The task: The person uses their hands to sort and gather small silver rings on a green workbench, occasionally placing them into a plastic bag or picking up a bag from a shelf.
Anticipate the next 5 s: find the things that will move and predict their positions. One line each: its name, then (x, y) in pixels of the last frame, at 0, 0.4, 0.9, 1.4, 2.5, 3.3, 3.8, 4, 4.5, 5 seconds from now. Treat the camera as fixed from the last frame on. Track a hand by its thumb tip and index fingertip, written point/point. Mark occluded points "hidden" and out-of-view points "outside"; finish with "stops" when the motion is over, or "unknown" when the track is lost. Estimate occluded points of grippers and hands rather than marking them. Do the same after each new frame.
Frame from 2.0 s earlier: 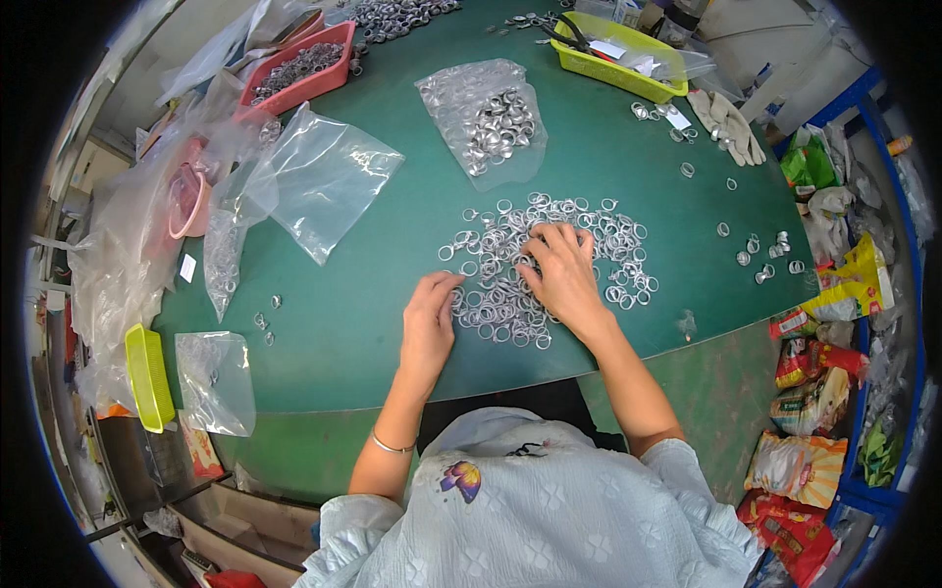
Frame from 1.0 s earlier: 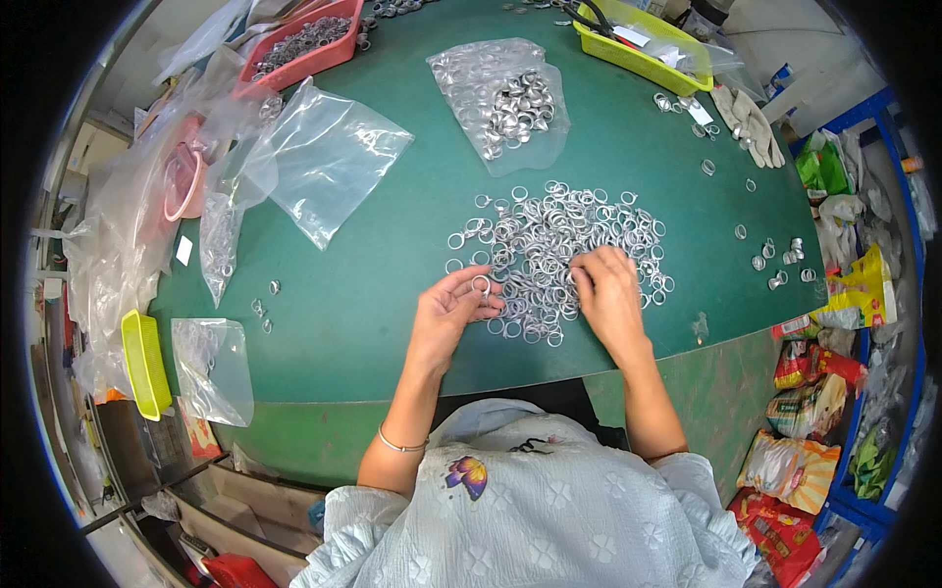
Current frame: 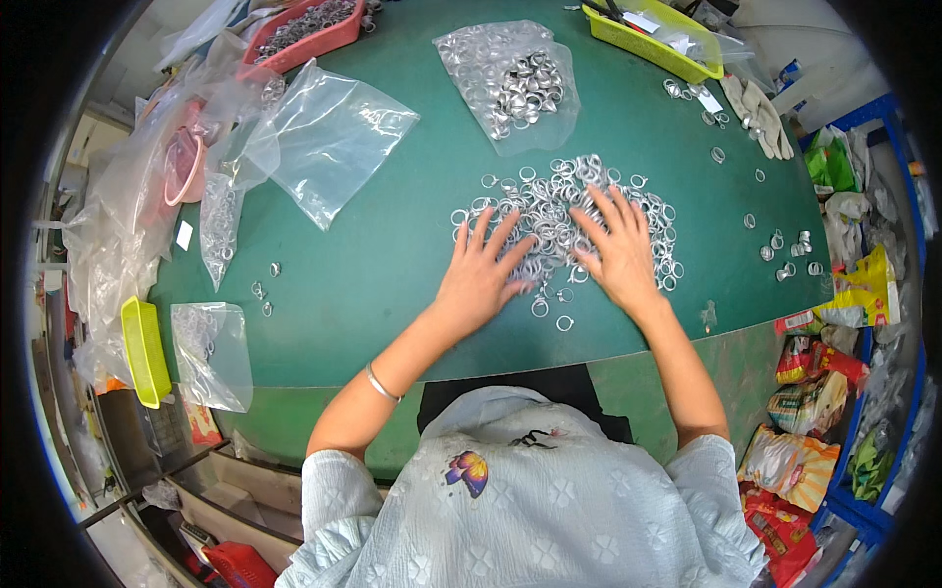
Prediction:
pile of silver rings: (562, 223) (567, 205) (562, 207) (562, 207) (562, 207) (557, 202) (555, 207) (559, 206) (569, 203) (570, 211)
left hand: (522, 285)/(531, 240) (494, 280)/(512, 245) (478, 325)/(491, 295) (463, 326)/(469, 307) (427, 318)/(423, 286) (421, 310)/(419, 283) (431, 298)/(428, 262) (448, 297)/(448, 264) (455, 302)/(458, 262) (402, 314)/(372, 276)
right hand: (572, 252)/(576, 212) (595, 249)/(613, 207) (539, 328)/(529, 297) (566, 303)/(568, 281) (461, 296)/(457, 264) (501, 270)/(500, 233) (485, 286)/(469, 259) (487, 247)/(486, 212) (507, 238)/(495, 210) (444, 337)/(430, 293)

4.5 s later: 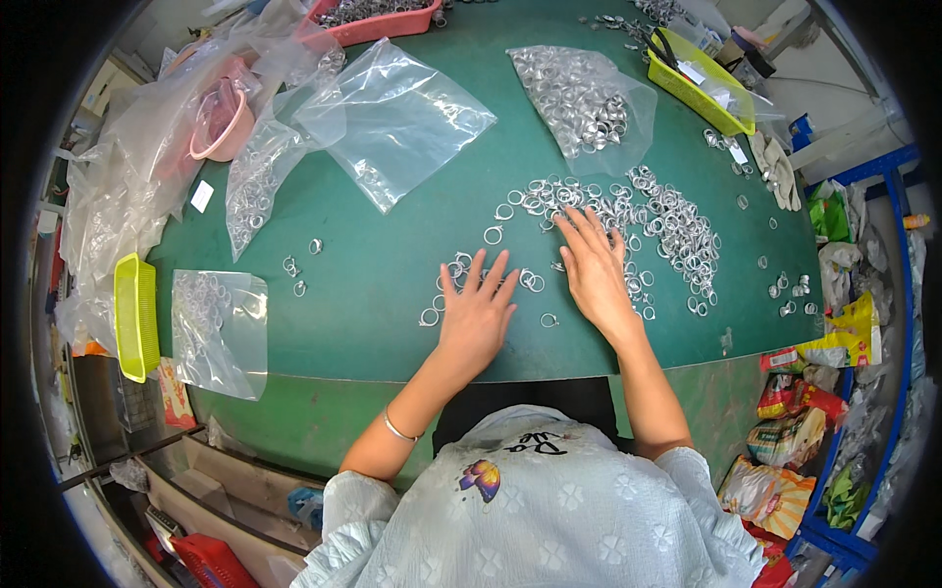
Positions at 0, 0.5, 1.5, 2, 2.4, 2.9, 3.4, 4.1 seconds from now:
pile of silver rings: (630, 229) (629, 236) (629, 236) (637, 232) (637, 230) (639, 232) (654, 230) (659, 233)
handful of silver rings: (468, 282) (451, 285) (427, 291) (427, 291) (430, 285) (429, 282) (424, 277) (443, 275)
left hand: (507, 307)/(517, 269) (451, 313)/(429, 270) (505, 338)/(512, 303) (502, 292)/(517, 248) (474, 295)/(483, 246) (459, 293)/(467, 239) (521, 246)/(532, 215) (469, 255)/(470, 220)
right hand: (567, 253)/(560, 225) (494, 340)/(486, 295) (531, 268)/(517, 232) (556, 254)/(556, 220) (532, 267)/(532, 227) (504, 295)/(498, 257) (564, 230)/(567, 205) (541, 252)/(546, 221)

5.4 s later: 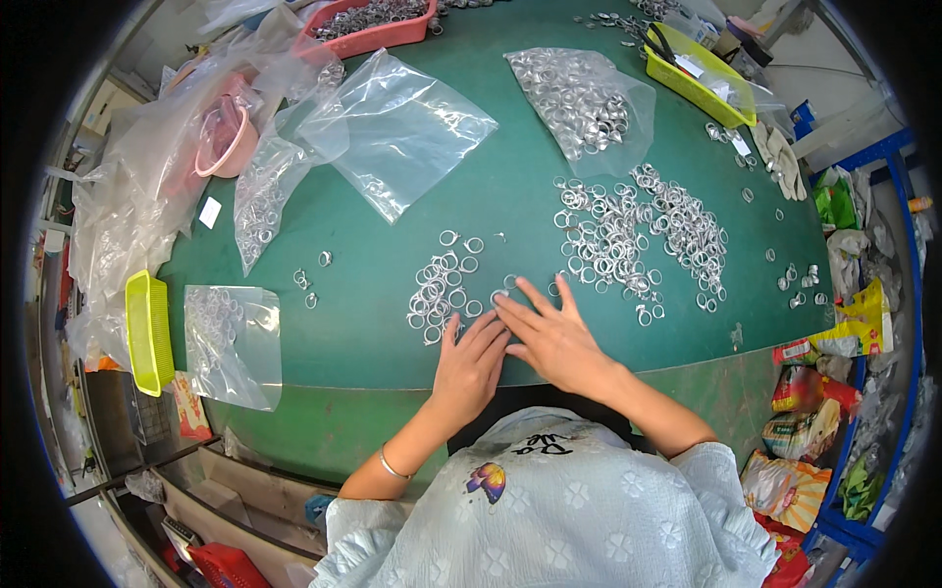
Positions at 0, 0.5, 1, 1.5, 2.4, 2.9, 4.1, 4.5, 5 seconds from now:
pile of silver rings: (645, 235) (650, 229) (670, 219) (675, 225) stops
handful of silver rings: (443, 288) (438, 280) (435, 291) (435, 291) (435, 291) (445, 285) (462, 285) stops
left hand: (493, 352)/(504, 334) (473, 319)/(474, 288) (594, 288)/(619, 237) (548, 261)/(574, 231) (523, 316)/(536, 280) (473, 335)/(491, 288) (522, 290)/(519, 278) (546, 324)/(562, 296) (514, 284)/(523, 244)
right hand: (512, 347)/(506, 307) (586, 303)/(581, 275) (615, 258)/(617, 223) (590, 267)/(604, 233) (599, 292)/(608, 255) (570, 271)/(576, 234) (576, 317)/(568, 283) (615, 291)/(613, 262) (560, 258)/(563, 213)

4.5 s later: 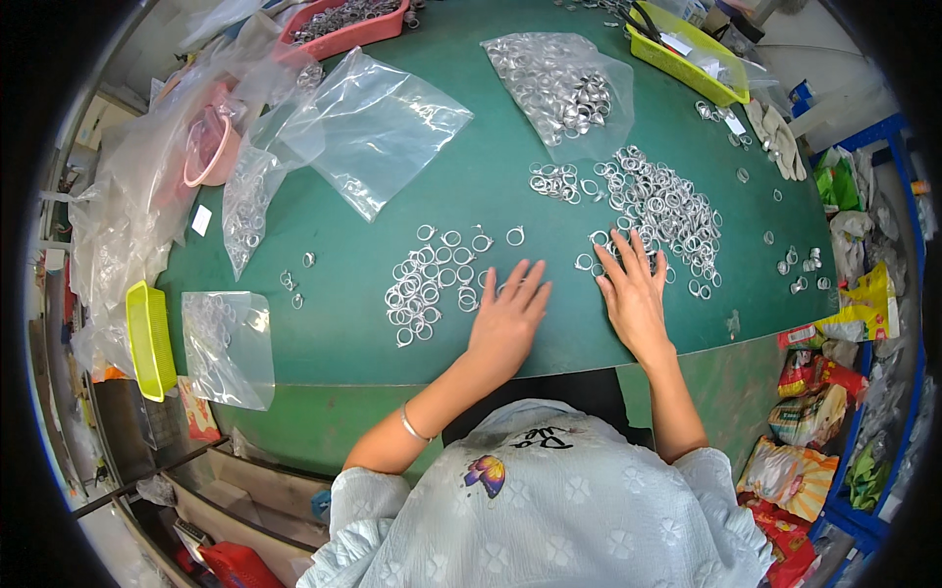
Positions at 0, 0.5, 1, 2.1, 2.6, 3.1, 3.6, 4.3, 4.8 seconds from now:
silver ring: hidden hidden hidden hidden hidden (439, 221) (475, 211) (530, 217) (672, 215)
left hand: (533, 315)/(547, 286) (499, 274)/(507, 233) (489, 276)/(509, 240) (435, 242)/(433, 219) (473, 246)/(469, 228) (436, 226)/(437, 223) (475, 216)/(473, 199) (523, 237)/(522, 200) (477, 224)/(472, 205)
right hand: (603, 279)/(600, 248) (545, 246)/(546, 201) (565, 279)/(567, 242) (507, 276)/(500, 243) (511, 219)/(512, 187) (519, 237)/(508, 211) (527, 212)/(528, 203) (523, 230)/(529, 223) (666, 220)/(675, 216)

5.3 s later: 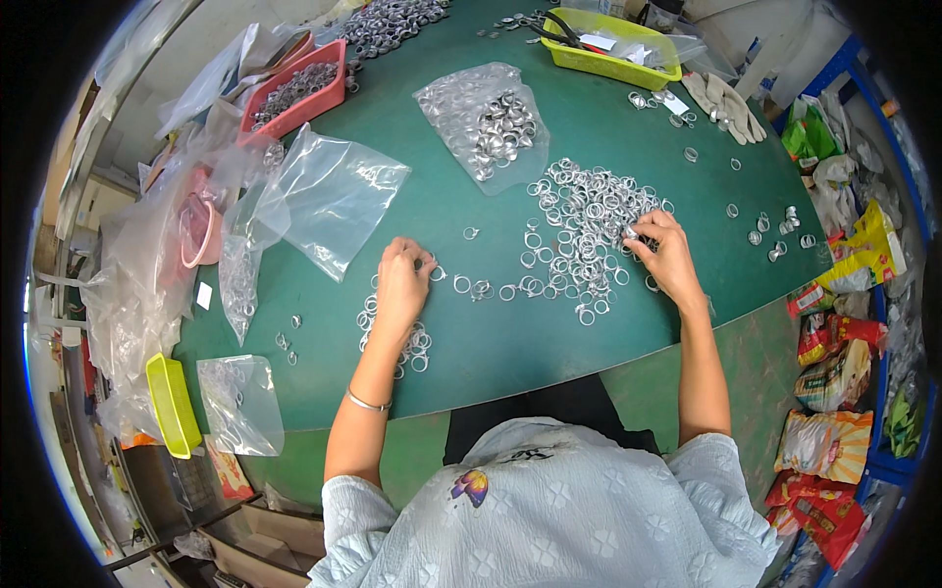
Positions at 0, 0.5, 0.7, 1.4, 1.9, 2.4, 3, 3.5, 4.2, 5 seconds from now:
handful of silver rings: (395, 320) (395, 320) (395, 320) (389, 322) (394, 327) (394, 327) (394, 327) (386, 334) stops
silver ring: (630, 232) (709, 218) hidden hidden hidden hidden hidden hidden hidden hidden
left hand: (429, 262)/(424, 258) (504, 234)/(500, 210) (490, 234)/(483, 210) (422, 324)/(423, 308) (404, 387)/(356, 365) (401, 392)/(369, 373) (397, 384)/(372, 362) (447, 429)/(445, 419) (428, 386)/(384, 365) (413, 346)/(384, 324)
right hand: (629, 243)/(635, 230) (707, 225)/(712, 217) (694, 224)/(699, 216) (534, 242)/(540, 236) (440, 305)/(439, 301) (417, 267)/(426, 262) (662, 179)/(668, 172) (409, 320)/(408, 274) (431, 363)/(410, 318) (419, 342)/(413, 315)

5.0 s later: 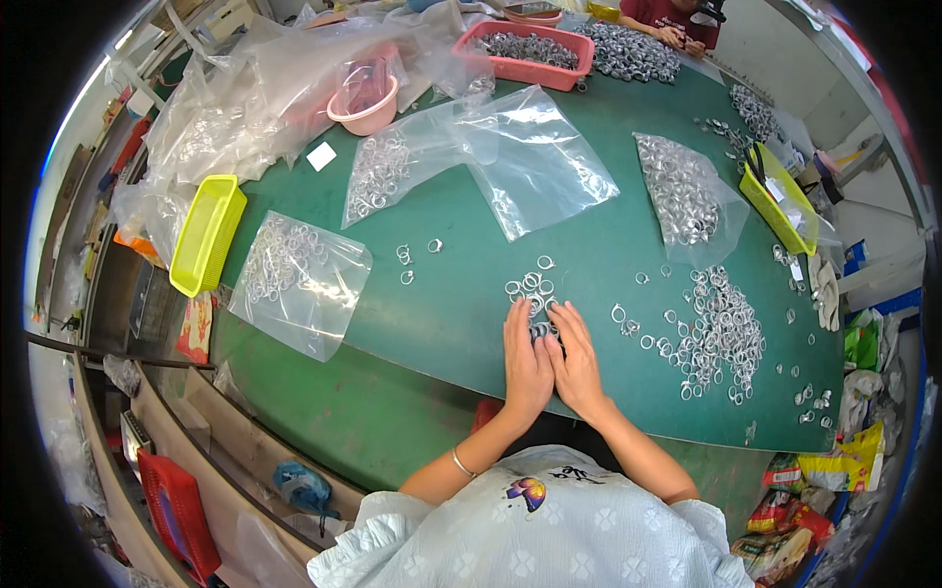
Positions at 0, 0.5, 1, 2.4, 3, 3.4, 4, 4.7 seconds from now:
handful of silver rings: (539, 318) (547, 355) (531, 400) (532, 432) (463, 415) (341, 297) (279, 272) (291, 258)
small bunch of silver rings: hidden (533, 297) (533, 297) (533, 297) (533, 297) (533, 297) (533, 297) (520, 316)
left hand: (539, 337)/(526, 302) (516, 413)/(545, 427) (514, 381)/(549, 383) (545, 406)/(572, 410) (459, 390)/(475, 389) (321, 294)/(322, 274) (271, 258)/(258, 256) (524, 397)/(556, 412)
right hand: (547, 337)/(552, 310) (543, 381)/(550, 336) (536, 431)/(525, 398) (531, 445)/(522, 429) (567, 418)/(557, 405) (570, 409)/(556, 398) (556, 404)/(546, 397) (509, 355)/(504, 328)

